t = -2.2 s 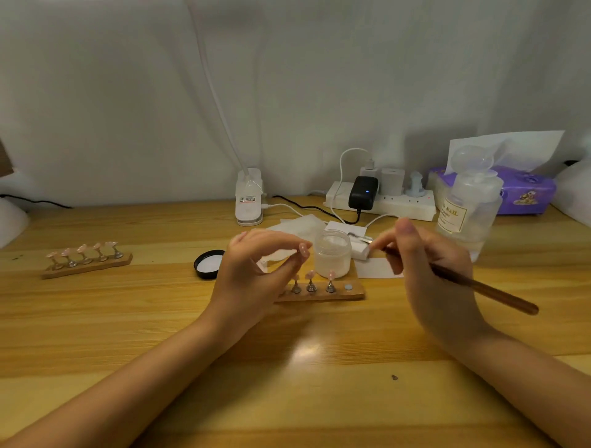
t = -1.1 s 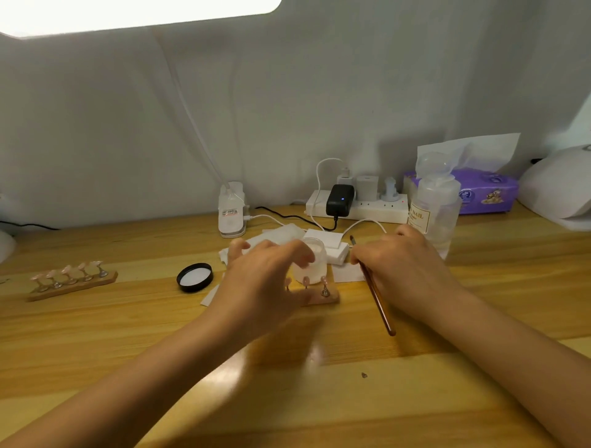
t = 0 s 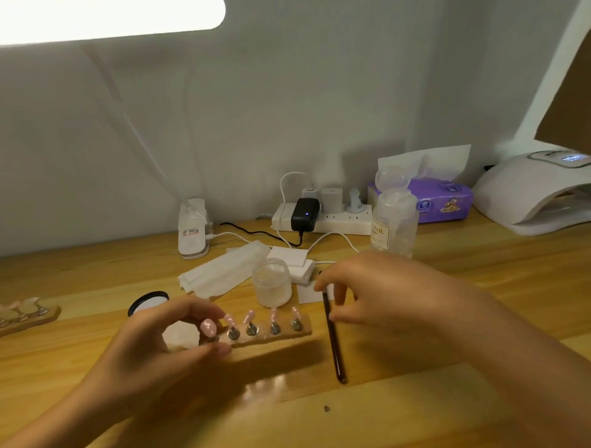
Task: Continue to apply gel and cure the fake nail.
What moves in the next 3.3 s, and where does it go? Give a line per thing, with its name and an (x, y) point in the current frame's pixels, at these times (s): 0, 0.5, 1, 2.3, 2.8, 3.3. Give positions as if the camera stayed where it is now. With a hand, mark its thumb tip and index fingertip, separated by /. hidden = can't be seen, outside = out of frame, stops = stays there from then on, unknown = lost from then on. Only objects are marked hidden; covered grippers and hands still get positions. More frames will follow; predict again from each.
wooden nail tip stand: (256, 334) (421, 274) (560, 256) (585, 214) outside (567, 207)
pink fake nail on metal holder: (295, 320) (434, 274) (553, 260) outside outside (571, 192)
left hand: (238, 356)/(233, 312) (368, 328)/(362, 268) (496, 312)/(502, 271) (561, 232)/(575, 223) (548, 227)/(562, 213) (542, 224)/(546, 212)
right hand: (317, 309)/(294, 279) (411, 303)/(412, 305) (527, 290)/(506, 282) (562, 210)/(543, 203) unknown

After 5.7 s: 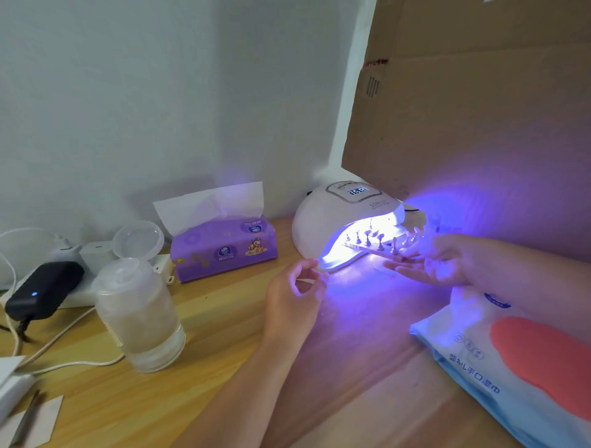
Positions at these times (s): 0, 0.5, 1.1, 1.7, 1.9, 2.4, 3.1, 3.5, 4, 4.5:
brown-handled nail brush: (25, 421) (25, 421) (25, 421) (25, 421) (25, 421) (25, 421) (25, 421) (25, 421) (25, 421) outside

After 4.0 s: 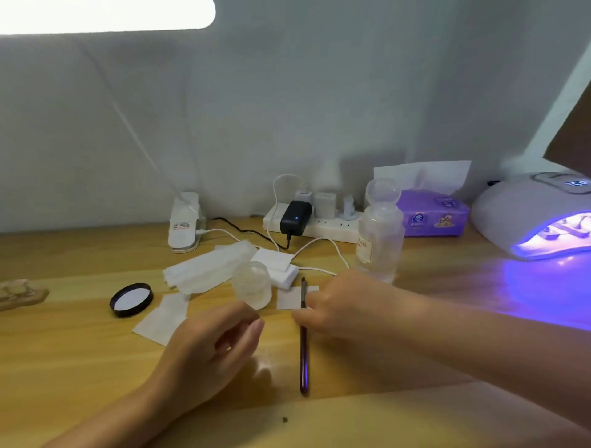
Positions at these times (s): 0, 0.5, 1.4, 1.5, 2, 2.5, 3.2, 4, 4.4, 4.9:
brown-handled nail brush: (304, 336) (337, 309) (145, 324) (143, 325) (138, 326) (160, 271) (273, 236) (269, 239) (302, 244) (312, 251)
wooden nail tip stand: (17, 300) (17, 300) (17, 300) (17, 300) (3, 309) (59, 324) (252, 332) (245, 333) (245, 334) (232, 340)
pink fake nail on metal holder: hidden hidden hidden hidden outside outside (218, 322) stops
left hand: (263, 325)/(264, 334) (224, 296)/(235, 311) outside outside outside (2, 356)/(12, 302) (231, 340)/(225, 309) (224, 327)/(230, 321) stops
right hand: (316, 309)/(295, 303) (306, 282)/(315, 285) (131, 295)/(136, 294) (125, 299)/(134, 297) (121, 300)/(133, 296) (165, 215)/(148, 221) (235, 235)/(263, 244) (244, 225)/(260, 244) (282, 218)/(285, 244) (294, 215)/(288, 241)

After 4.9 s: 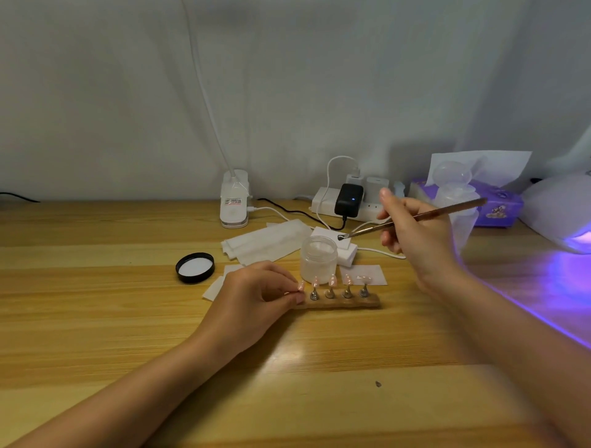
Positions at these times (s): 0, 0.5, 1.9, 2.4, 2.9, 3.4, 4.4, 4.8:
brown-handled nail brush: (413, 219) (393, 313) (380, 308) (394, 310) (395, 307) (383, 306) (396, 300) (393, 302)
left hand: (304, 298)/(310, 288) (304, 298)/(309, 291) (304, 298)/(312, 288) (300, 292)/(308, 281) (302, 293)/(310, 281) (302, 293)/(310, 283) (301, 285)/(304, 277) (302, 286)/(304, 276)
right hand: (381, 187)/(374, 213) (348, 267)/(329, 296) (342, 266)/(322, 292) (352, 264)/(332, 304) (353, 263)/(328, 293) (345, 266)/(321, 290) (356, 260)/(333, 289) (353, 260)/(330, 290)

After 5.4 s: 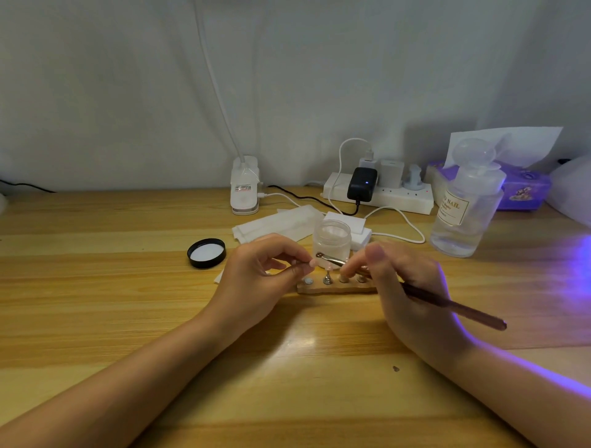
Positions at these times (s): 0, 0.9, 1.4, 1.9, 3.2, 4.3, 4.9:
brown-handled nail brush: (412, 290) (408, 291) (406, 288) (422, 286) (425, 289) (421, 288) (413, 284)
right hand: (367, 241)/(339, 270) (370, 241)/(338, 269) (370, 243)/(336, 271) (372, 242)/(348, 285) (381, 239)/(349, 281) (369, 241)/(343, 283) (379, 237)/(344, 270)

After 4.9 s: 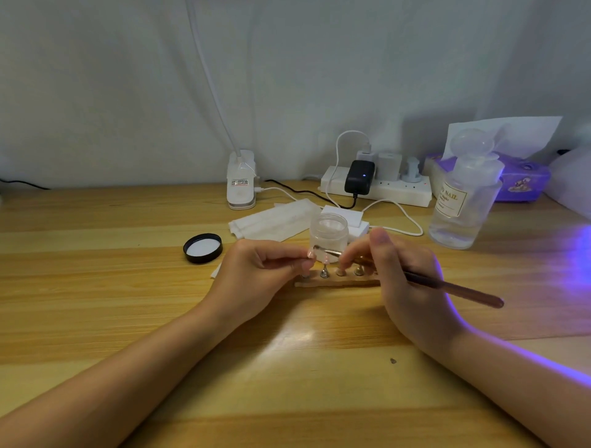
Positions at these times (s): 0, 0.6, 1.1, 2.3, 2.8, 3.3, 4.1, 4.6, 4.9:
brown-handled nail brush: (410, 275) (406, 281) (408, 283) (414, 281) (417, 281) (403, 280) (410, 265) (366, 276) (359, 275)
left hand: (314, 265)/(319, 250) (312, 264)/(319, 248) (314, 264)/(319, 247) (310, 261)/(319, 250) (312, 264)/(321, 252) (314, 266)/(323, 254) (317, 270)/(312, 266) (321, 275)/(313, 254) (322, 275)/(314, 250)
right hand: (375, 229)/(340, 263) (359, 235)/(333, 269) (365, 237)/(337, 272) (371, 236)/(344, 276) (372, 232)/(343, 268) (356, 236)/(333, 266) (364, 220)/(344, 231) (319, 266)/(326, 245) (315, 269)/(324, 244)

